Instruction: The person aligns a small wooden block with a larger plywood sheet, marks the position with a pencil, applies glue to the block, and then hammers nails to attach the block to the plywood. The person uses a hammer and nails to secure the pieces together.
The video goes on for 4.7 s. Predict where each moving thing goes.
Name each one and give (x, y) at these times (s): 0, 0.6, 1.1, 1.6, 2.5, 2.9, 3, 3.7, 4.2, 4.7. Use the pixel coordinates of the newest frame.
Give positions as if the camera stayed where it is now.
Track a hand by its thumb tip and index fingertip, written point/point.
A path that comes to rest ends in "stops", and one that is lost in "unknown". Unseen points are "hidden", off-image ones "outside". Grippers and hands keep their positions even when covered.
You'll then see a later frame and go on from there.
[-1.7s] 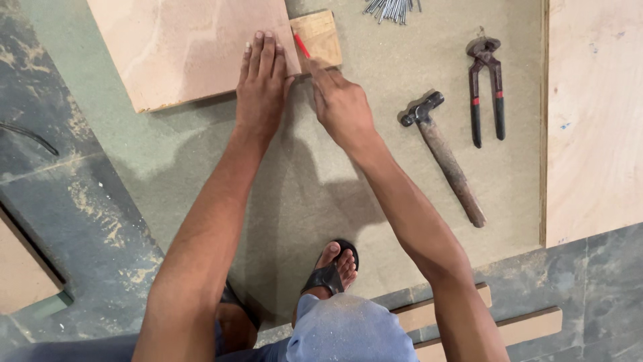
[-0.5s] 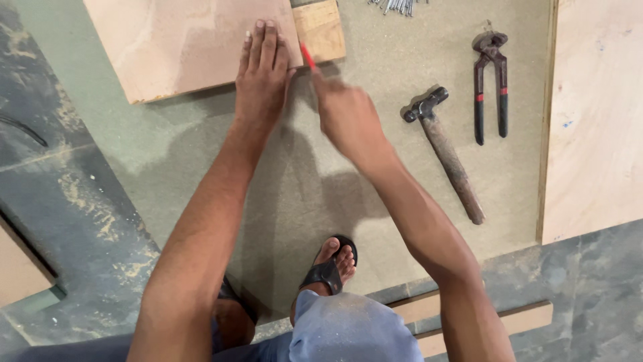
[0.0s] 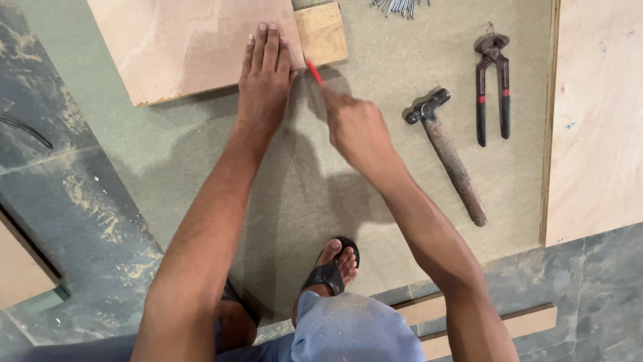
red pencil: (314, 73) (314, 73) (431, 44) (448, 38) (479, 26) stops
long pale wooden block: (321, 34) (321, 34) (321, 34) (321, 34) (321, 34) (321, 34) (321, 34) (343, 50) (347, 132) outside
large pinkish plywood sheet: (193, 40) (193, 40) (193, 40) (193, 40) (193, 40) (193, 40) (193, 40) outside outside outside
left hand: (297, 69)/(283, 36) (296, 65)/(281, 33) (227, 74)/(228, 63) (135, 116)/(132, 105) (191, 83)/(171, 57) (180, 79)/(160, 50) (177, 74)/(160, 49) (146, 13)/(159, 35) outside/(134, 13) outside
right hand: (332, 112)/(325, 89) (335, 115)/(320, 78) (439, 73)/(450, 61) (317, 118)/(309, 85) (217, 88)/(210, 47) (206, 85)/(204, 43) (216, 78)/(217, 38) (351, 83)/(354, 12) (398, 57)/(350, 41) outside

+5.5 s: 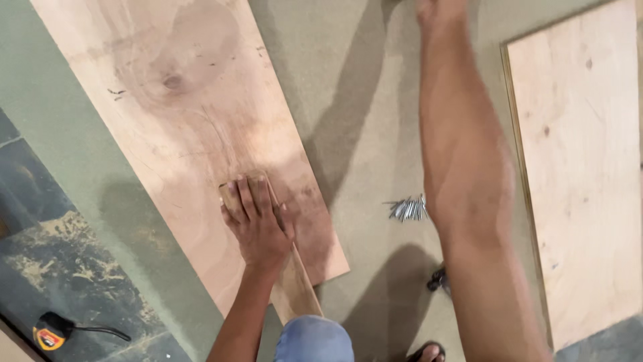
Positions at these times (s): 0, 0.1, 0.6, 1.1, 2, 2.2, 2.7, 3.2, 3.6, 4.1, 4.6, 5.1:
long pale wooden block: (275, 256) (279, 259) (256, 247) (276, 257) stops
yellow glue tub: hidden hidden hidden (362, 220) (390, 205) stops
grey-brown square board lid: hidden hidden (389, 145) (395, 189) (430, 146) (436, 148) stops
left hand: (288, 205)/(262, 177) (289, 203)/(264, 175) (265, 194)/(243, 168) (365, 259)/(343, 220) (377, 259)/(344, 215) (330, 289)/(322, 267) (264, 318)/(245, 302) (270, 331)/(246, 309) (277, 340)/(250, 314) (260, 337)/(249, 311) (254, 338)/(245, 316) (257, 336)/(251, 315)

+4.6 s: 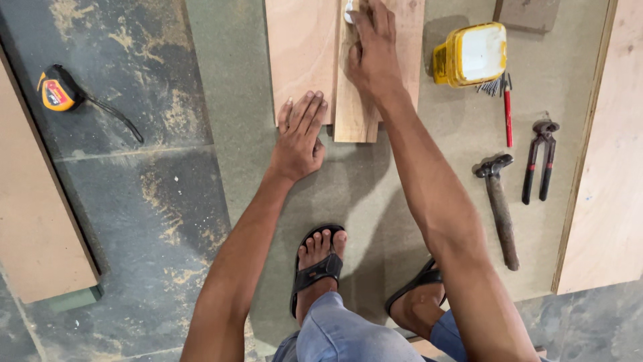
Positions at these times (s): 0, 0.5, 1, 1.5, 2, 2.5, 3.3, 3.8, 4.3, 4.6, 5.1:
right hand: (360, 46)/(352, 12) (356, 113)/(349, 77) (352, 169)/(347, 131) (444, 85)/(493, 52) (471, 95)/(492, 65) (411, 66)/(420, 31) (394, 30)/(393, 19) (392, 95)/(383, 70) (388, 159)/(376, 123) (386, 179)/(375, 145) (445, 96)/(489, 60)

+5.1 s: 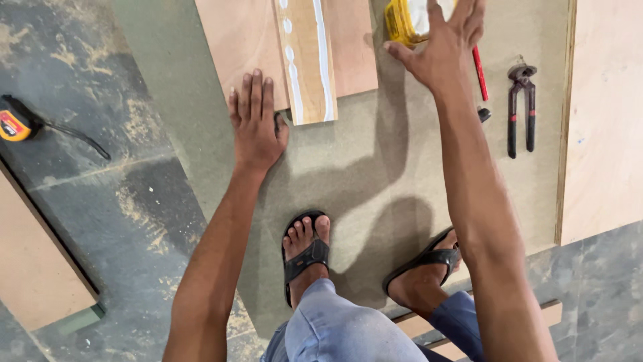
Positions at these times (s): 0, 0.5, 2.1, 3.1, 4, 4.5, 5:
right hand: (390, 49)/(428, 2) (411, 55)/(433, 24) (301, 13)/outside (389, 49)/(431, 2) (329, 27)/outside outside (316, 86)/(306, 39)

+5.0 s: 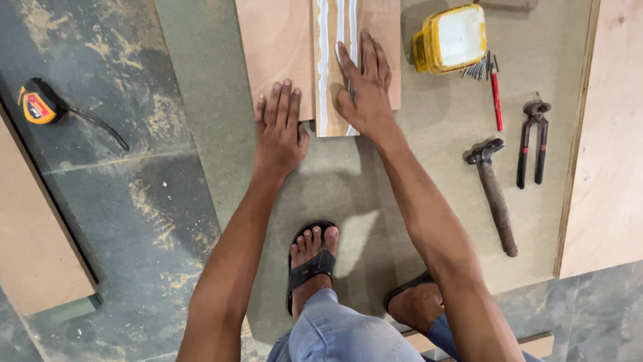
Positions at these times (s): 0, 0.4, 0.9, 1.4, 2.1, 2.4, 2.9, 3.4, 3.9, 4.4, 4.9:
long pale wooden block: (337, 50) (337, 50) (337, 50) (337, 50) (289, 46) (273, 58) (278, 42) (274, 35) (267, 37) (266, 34) (277, 41)
left hand: (298, 127)/(295, 90) (298, 127)/(296, 92) (298, 130)/(295, 94) (293, 140)/(297, 113) (254, 130)/(261, 108) (242, 120)/(249, 98) (232, 133)/(245, 119) (222, 131)/(237, 114) (207, 122)/(223, 111) (213, 119)/(230, 108) (233, 109)/(247, 94)
right hand: (343, 92)/(339, 47) (341, 143)/(341, 92) (346, 164)/(344, 121) (376, 129)/(375, 91) (338, 33)/outside (343, 54)/(332, 5) outside (343, 49)/(323, 5) (329, 63)/(336, 5) (321, 74)/(317, 29) (330, 45)/outside

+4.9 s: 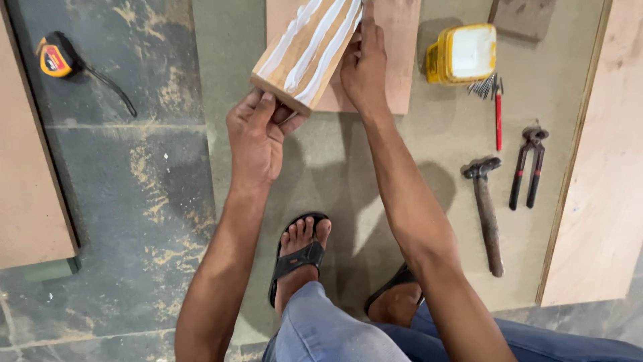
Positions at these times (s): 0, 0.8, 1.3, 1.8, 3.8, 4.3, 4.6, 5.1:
long pale wooden block: (316, 40) (334, 53) (323, 48) (322, 40) (339, 14) (339, 13) (341, 17) (336, 21)
yellow glue tub: (462, 54) (462, 54) (462, 54) (462, 54) (462, 54) (462, 54) (446, 61) (495, 5)
grey-brown square board lid: (523, 16) (523, 16) (523, 16) (523, 16) hidden (576, 6) (524, 18) outside
small thin wood scrap: hidden hidden hidden hidden hidden outside (483, 12) hidden
left hand: (271, 94)/(284, 83) (292, 103)/(306, 94) (284, 103)/(298, 93) (280, 106)/(293, 97) (294, 119)/(293, 106) (292, 117)/(294, 104) (292, 121)/(295, 105) (288, 124)/(293, 109)
right hand: (357, 54)/(368, 0) (360, 36)/(371, 3) (430, 41)/(393, 11) outside unknown

